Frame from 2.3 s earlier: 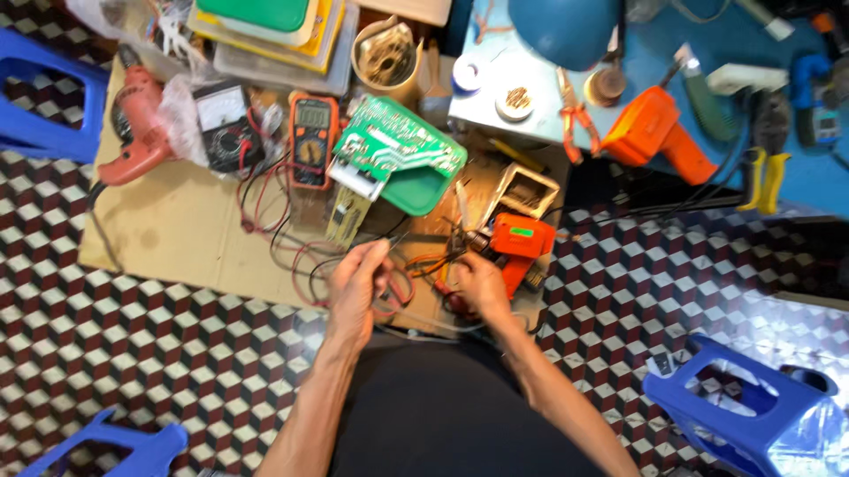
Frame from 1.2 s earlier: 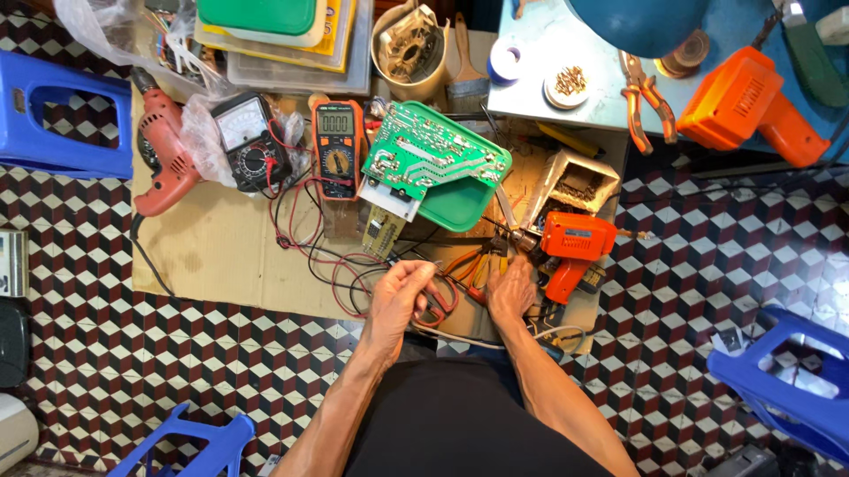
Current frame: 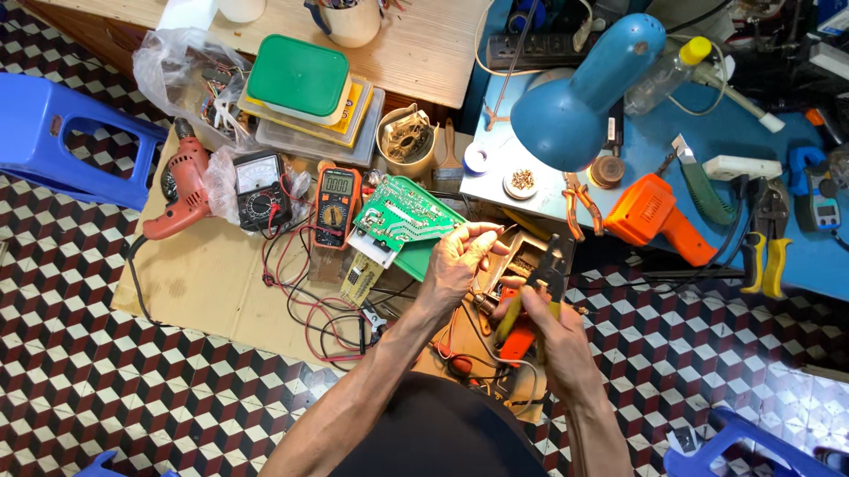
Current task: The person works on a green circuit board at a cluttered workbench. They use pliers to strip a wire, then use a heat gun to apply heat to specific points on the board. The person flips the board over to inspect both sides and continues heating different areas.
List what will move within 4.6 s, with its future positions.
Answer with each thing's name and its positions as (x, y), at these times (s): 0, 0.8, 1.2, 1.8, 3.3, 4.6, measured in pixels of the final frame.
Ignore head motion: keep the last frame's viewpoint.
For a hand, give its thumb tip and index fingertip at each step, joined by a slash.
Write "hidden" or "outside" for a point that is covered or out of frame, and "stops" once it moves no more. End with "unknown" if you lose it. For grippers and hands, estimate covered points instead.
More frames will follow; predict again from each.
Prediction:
yellow-handled wire stripper: (545, 278) (557, 228) (564, 227) (570, 234) (561, 228) (552, 231)
grey electrical cord: (480, 334) (489, 325) (491, 333) (497, 333) (494, 324) (492, 320)
left hand: (488, 237)/(498, 230) (507, 225)/(514, 219) (518, 244)/(515, 234) (520, 234)/(525, 233) (518, 245)/(518, 246) (509, 242)/(507, 243)
right hand: (532, 290)/(504, 290) (531, 238)/(527, 238) (531, 234)/(526, 236) (545, 232)/(537, 240) (534, 232)/(528, 233) (527, 239)/(524, 235)

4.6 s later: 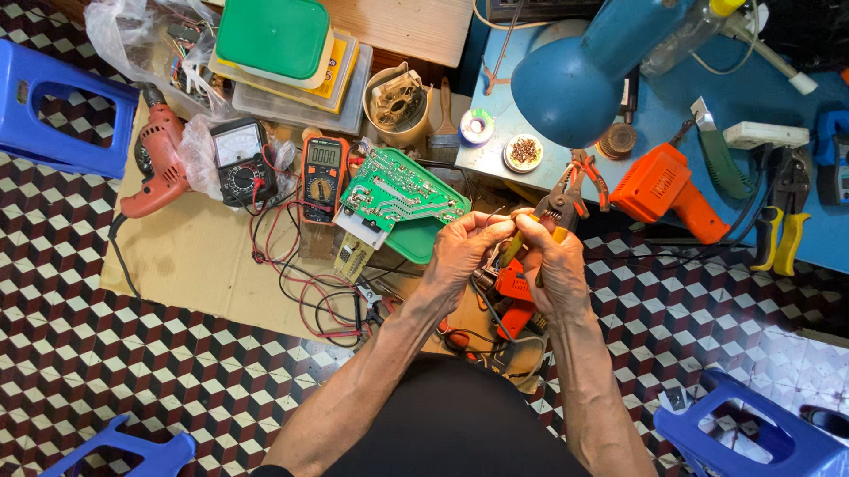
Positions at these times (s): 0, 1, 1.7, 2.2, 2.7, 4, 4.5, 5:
yellow-handled wire stripper: (554, 212) (548, 215) (543, 219) (547, 221) (554, 221) (445, 291) stops
red-handled scissors: hidden hidden hidden hidden hidden (380, 319) (405, 328) (547, 327)
grey electrical cord: (488, 307) (482, 311) (478, 321) (479, 325) (481, 327) (365, 353) (379, 356) (456, 345)
left hand: (507, 224)/(506, 225) (503, 230)/(502, 231) (499, 235)/(499, 236) (497, 237)/(499, 237) (503, 241)/(504, 239) (352, 281)/(362, 273) (381, 272)/(390, 265) (459, 239)/(461, 230)
right hand: (527, 222)/(524, 216) (522, 226)/(522, 219) (516, 235)/(511, 228) (512, 238)/(508, 230) (519, 236)/(514, 229) (373, 336)/(390, 322) (425, 353)/(425, 330) (516, 348)/(522, 347)

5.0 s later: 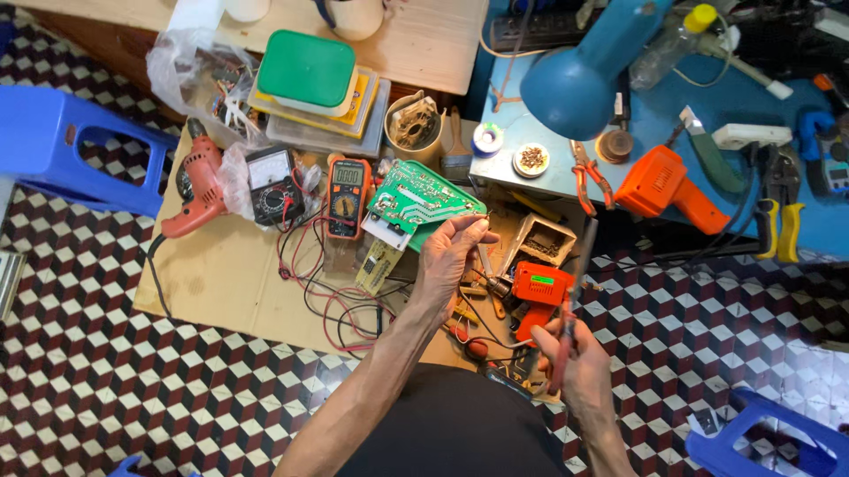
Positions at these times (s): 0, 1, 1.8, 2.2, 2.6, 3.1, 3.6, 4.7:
red-handled scissors: (568, 313) (518, 249) (514, 249) (528, 252) (526, 253) (525, 254) (528, 252) (531, 293)
grey electrical cord: (483, 326) (492, 310) (489, 312) (482, 319) (490, 318) (494, 317) (494, 319) (486, 328)
left hand: (481, 226)/(482, 221) (492, 214)/(495, 210) (488, 215)/(492, 209) (494, 215)/(498, 213) (501, 220)/(508, 217) (507, 225)/(515, 218) (505, 219)/(508, 211) (506, 245)/(519, 247)
right hand: (540, 333)/(545, 336) (501, 275)/(534, 271) (490, 279)/(528, 273) (515, 277)/(543, 259) (510, 285)/(547, 274) (505, 282)/(545, 273) (508, 282)/(546, 269) (547, 312)/(511, 326)

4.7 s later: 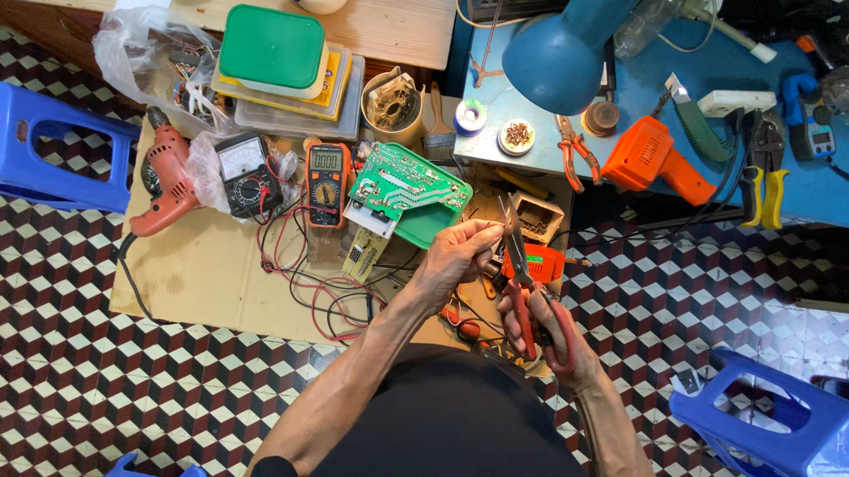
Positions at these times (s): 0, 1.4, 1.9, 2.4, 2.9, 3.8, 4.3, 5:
orange soldering gun: (537, 264) (536, 259) (686, 303) (641, 210) (586, 169) (570, 192) (586, 170) (587, 167)
red-handled scissors: (521, 278) hidden hidden hidden (409, 286) stops
grey electrical cord: (478, 315) (469, 319) (465, 328) (507, 351) (496, 319) (490, 293) stops
left hand: (494, 230)/(507, 230) (465, 252)/(473, 253) (449, 271)/(469, 264) (468, 270)/(474, 263) (468, 250)/(474, 245) (462, 226)/(469, 227) stops
right hand: (538, 296)/(503, 311) (514, 281)/(552, 274) (625, 299)/(654, 273) (585, 226)/(586, 215) (551, 199)/(564, 185) (552, 225)/(560, 211) (551, 201)/(555, 197) (550, 195)/(555, 193)

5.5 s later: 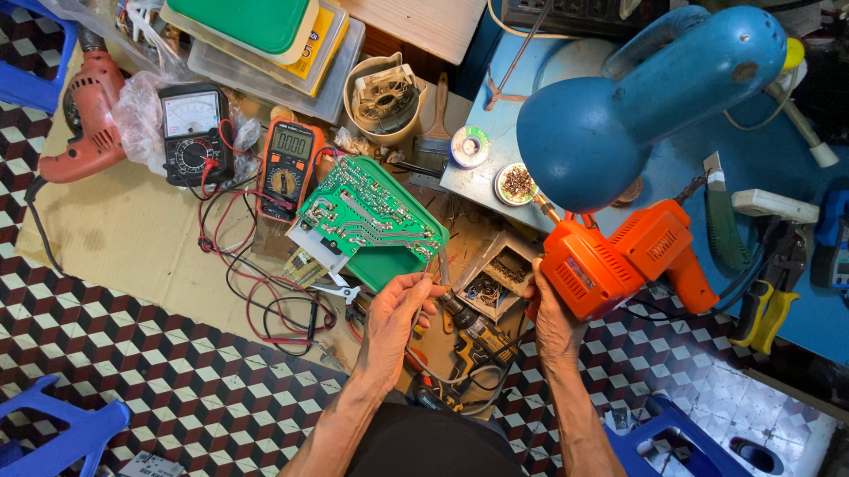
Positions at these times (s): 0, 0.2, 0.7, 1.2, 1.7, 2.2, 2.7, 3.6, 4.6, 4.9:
orange soldering gun: (586, 269) (586, 269) (587, 270) (591, 273) (592, 293) (561, 313) (568, 311) (557, 306) (559, 307) (563, 310)
grey electrical cord: (432, 374) (432, 374) (432, 375) (431, 376) (420, 368) (419, 381) (443, 344) (450, 338) (457, 335) (435, 337)
left hand: (423, 283)/(433, 282) (423, 284)/(433, 282) (423, 283)/(433, 283) (423, 285)/(432, 281) (416, 279)/(429, 274) (418, 286)/(419, 277) (428, 281)/(438, 282) (432, 277)/(436, 275) (435, 275)/(443, 272) (395, 283)/(404, 278)
right hand: (537, 267)/(539, 267) (537, 266)/(539, 266) (538, 266)/(542, 261) (540, 270)/(542, 263) (536, 291)/(542, 277) (508, 321)/(513, 302) (513, 320)/(517, 302) (504, 320)/(506, 311) (506, 324)/(510, 307) (509, 326)/(511, 306)

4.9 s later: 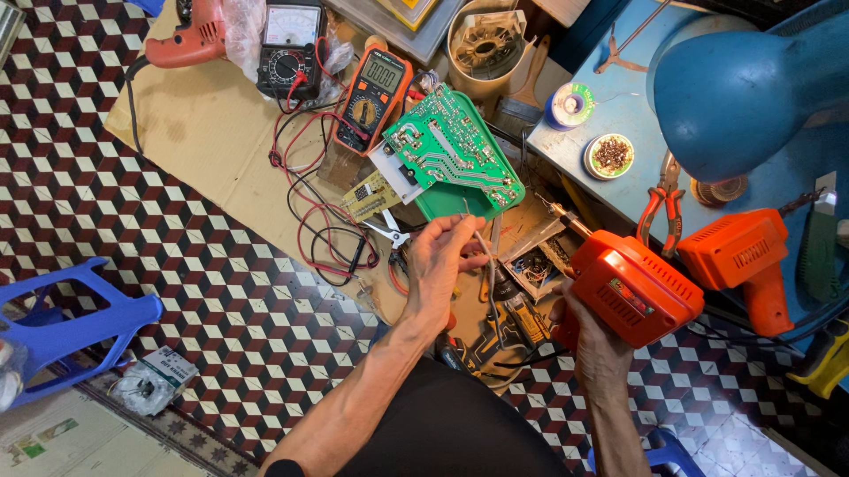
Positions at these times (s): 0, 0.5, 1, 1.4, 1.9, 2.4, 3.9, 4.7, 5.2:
orange soldering gun: (633, 289) (652, 330) (684, 330) (672, 295) (667, 261) (669, 258) (638, 245) (632, 243) (630, 243)
grey electrical cord: (492, 285) (476, 313) (521, 294) (521, 290) (511, 309) (515, 259) (530, 256) stops
left hand: (467, 221)/(472, 222) (466, 238)/(469, 235) (523, 238)/(523, 238) (516, 236)/(519, 231) (502, 220)/(500, 221) (514, 207)/(510, 210) stops
right hand: (570, 293)/(573, 276) (582, 328)/(593, 304) (600, 322)/(614, 301) (599, 297)/(604, 277) (605, 279)/(602, 259) (606, 278)/(604, 254) (584, 273)/(580, 270) (581, 269)/(580, 268) (579, 267)/(576, 266)

